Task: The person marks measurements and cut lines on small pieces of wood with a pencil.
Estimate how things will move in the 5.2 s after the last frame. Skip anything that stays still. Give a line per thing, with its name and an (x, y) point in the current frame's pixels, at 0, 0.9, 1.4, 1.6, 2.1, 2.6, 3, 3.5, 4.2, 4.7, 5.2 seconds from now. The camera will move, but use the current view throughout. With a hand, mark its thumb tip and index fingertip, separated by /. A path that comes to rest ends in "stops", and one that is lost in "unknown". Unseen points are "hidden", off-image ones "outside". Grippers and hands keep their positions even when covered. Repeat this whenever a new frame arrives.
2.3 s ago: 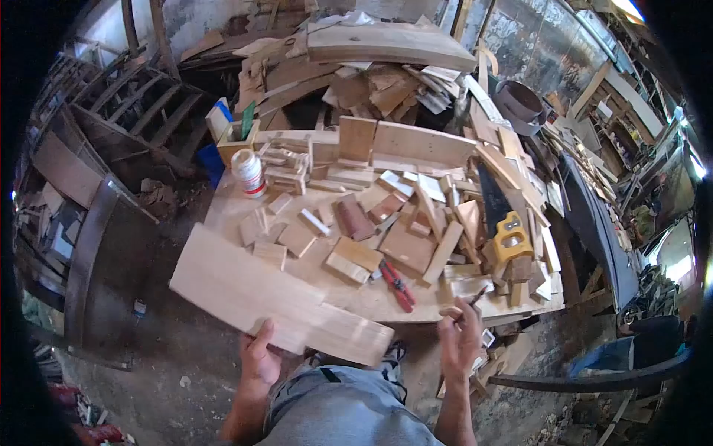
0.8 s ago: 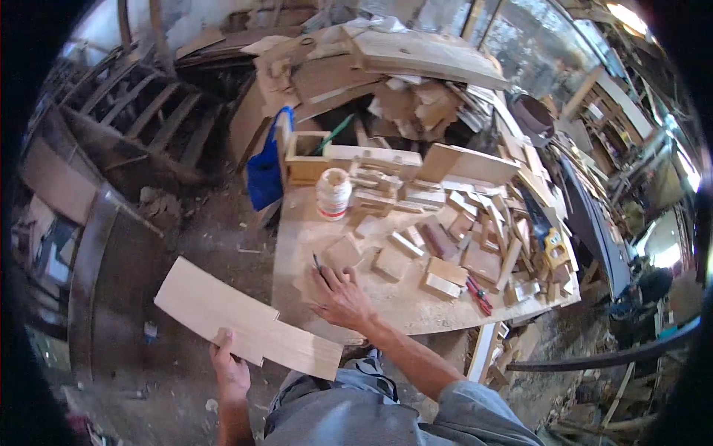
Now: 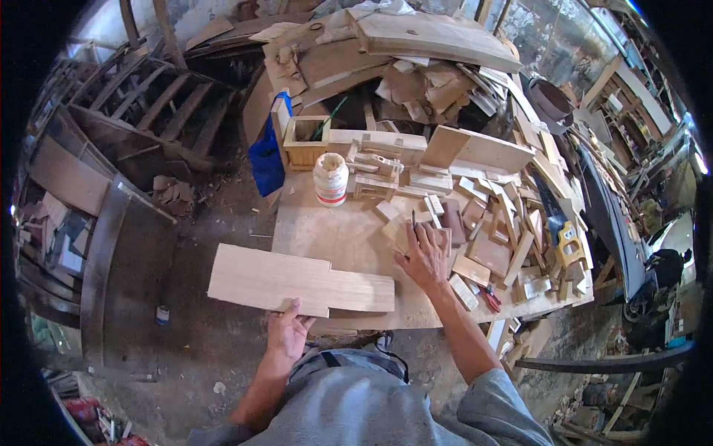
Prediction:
long notched wooden board: (301, 284) (324, 288) stops
black pencil: (414, 223) (417, 297) (381, 292) (375, 296) (376, 298) (375, 301) (374, 297) (375, 292) (381, 289) (386, 288) (421, 301)
left hand: (298, 302)/(296, 290) (347, 316)/(343, 270) (342, 313)/(343, 269) (341, 313)/(341, 269) (342, 313)/(342, 269) (340, 313)/(343, 270) (340, 315)/(343, 269) (340, 314)/(343, 269) (340, 315)/(343, 269) (342, 314)/(343, 270) (333, 321)/(332, 267)
right hand: (398, 256)/(414, 222) (415, 292)/(408, 283) (368, 289)/(365, 287) (362, 298)/(361, 295) (362, 300)/(361, 298) (361, 303)/(361, 300) (362, 300)/(360, 297) (364, 291)/(362, 287) (372, 283)/(370, 280) (378, 280)/(378, 278) (415, 292)/(412, 289)

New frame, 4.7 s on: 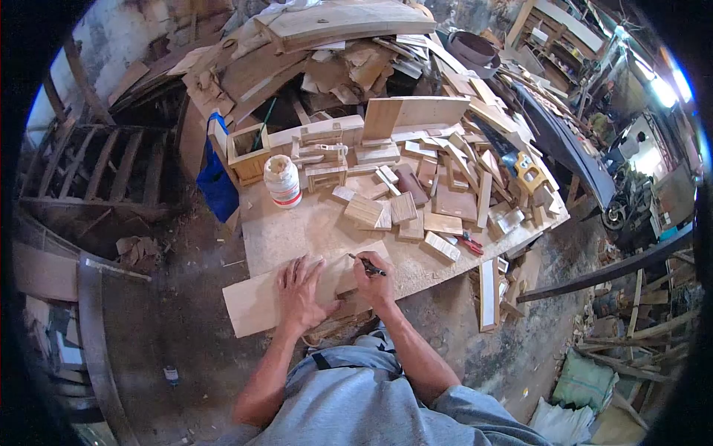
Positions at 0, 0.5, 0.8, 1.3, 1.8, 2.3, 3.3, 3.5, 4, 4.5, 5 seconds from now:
black pencil: (368, 265) (404, 266) (432, 280) (392, 272) (348, 287) (385, 267) (425, 265) (424, 266) (420, 269) (386, 260) (360, 261)
left hand: (335, 305)/(321, 263) (330, 314)/(310, 263) (306, 324)/(290, 273) (305, 323)/(293, 272) (308, 323)/(291, 272) (309, 341)/(296, 316) (323, 315)/(311, 271) stops
right hand: (358, 260)/(357, 259) (396, 259)/(392, 258) (430, 274)/(424, 272) (384, 268)/(381, 266) (338, 292)/(334, 287) (376, 266)/(371, 259) (418, 260)/(416, 251) (417, 262)/(416, 251) (411, 260)/(409, 251) (376, 258)/(371, 254) (348, 262)/(346, 259)

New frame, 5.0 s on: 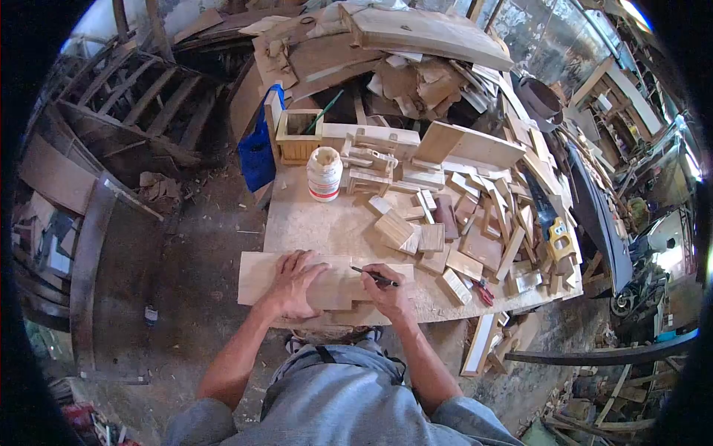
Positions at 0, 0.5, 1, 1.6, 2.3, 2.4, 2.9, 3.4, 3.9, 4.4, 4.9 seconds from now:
black pencil: (375, 277) (382, 277) (364, 275) (368, 264) (374, 269) (376, 269) (373, 269) (342, 269) (326, 285) (431, 294) (429, 305)
left hand: (317, 314)/(325, 266) (316, 314)/(324, 265) (314, 313)/(320, 261) (315, 311)/(312, 255) (317, 312)/(313, 254) unknown
right hand: (364, 274)/(363, 270) (371, 276)/(370, 272) (353, 273)/(353, 268) (356, 261)/(355, 259) (363, 267)/(363, 264) (365, 269)/(365, 266) (363, 268)/(362, 265) (331, 268)/(331, 262) (315, 287)/(313, 281) (423, 285)/(422, 278) (421, 297)/(431, 282)

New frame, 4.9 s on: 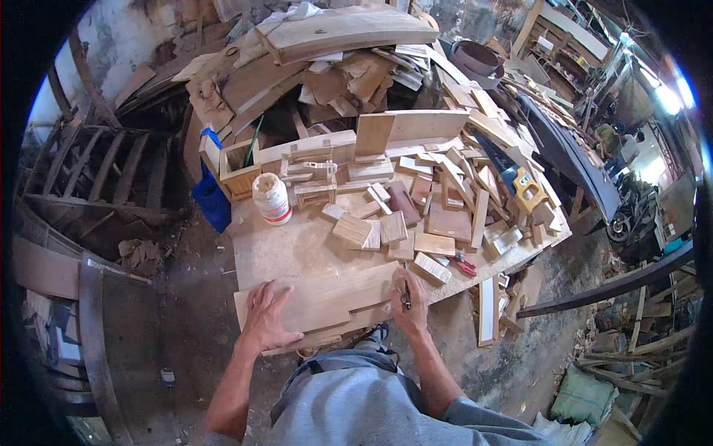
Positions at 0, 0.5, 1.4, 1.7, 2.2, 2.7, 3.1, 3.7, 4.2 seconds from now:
black pencil: (405, 294) (456, 270) (491, 244) (407, 252) (301, 252) (295, 253) (298, 251) (301, 248) (306, 246)
small orange-tan rectangular wood piece: (435, 244) (435, 244) (424, 252) (286, 255) (272, 254) (275, 252) stops
left hand: (298, 338)/(289, 289) (321, 315)/(308, 277) (422, 267)/(412, 250) (288, 271)/(269, 253) (271, 269)/(266, 245) stops
right hand: (396, 289)/(401, 271) (451, 260)/(455, 247) (477, 234)/(472, 230) (384, 253)/(380, 251) (283, 254)/(287, 254) (280, 253)/(285, 254) (282, 250)/(288, 250) (286, 247)/(292, 250) (292, 245)/(297, 248)

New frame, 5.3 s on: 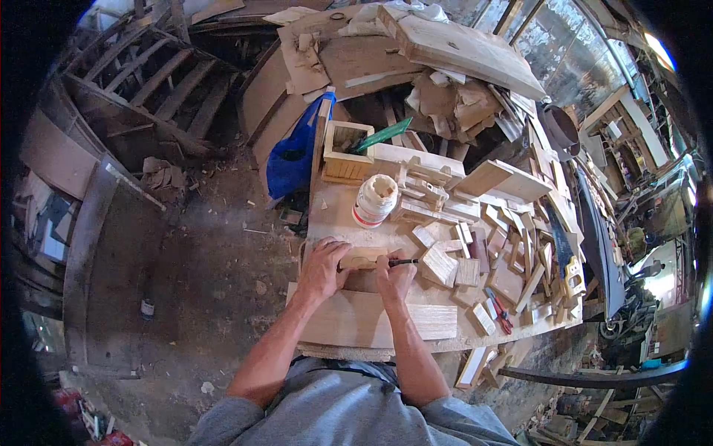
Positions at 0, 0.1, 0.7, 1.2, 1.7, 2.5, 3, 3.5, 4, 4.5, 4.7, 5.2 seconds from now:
black pencil: (399, 262) (399, 262) (401, 262) (381, 266) (381, 269) (384, 285) (379, 286) (383, 285) (382, 284) (386, 284) stops
right hand: (385, 257)/(387, 262) (385, 257)/(387, 262) (385, 256)/(388, 263) (363, 263)/(365, 263) (362, 265)/(365, 266) (371, 279)/(375, 279) (367, 280)/(371, 278) (371, 279)/(375, 279) (373, 277)/(376, 277) (379, 277)/(380, 278) stops

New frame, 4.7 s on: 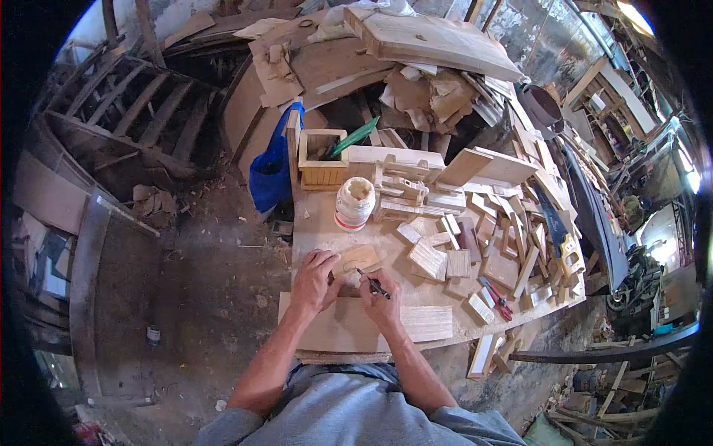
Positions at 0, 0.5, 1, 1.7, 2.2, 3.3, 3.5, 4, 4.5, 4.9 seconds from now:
black pencil: (374, 285) (378, 286) (379, 282) (388, 282) (455, 317) (407, 278) (401, 265) (392, 268) stops
left hand: (341, 280)/(336, 257) (342, 279)/(336, 257) (342, 280)/(336, 256) (341, 280)/(336, 256) (336, 278)/(335, 243) (346, 279)/(347, 252) stops
right hand: (365, 279)/(367, 280) (368, 279)/(372, 278) (371, 276)/(373, 276) (378, 272)/(379, 275) (449, 304)/(455, 293) (401, 270)/(392, 265) (383, 264)/(380, 260) (374, 266)/(376, 269) stops

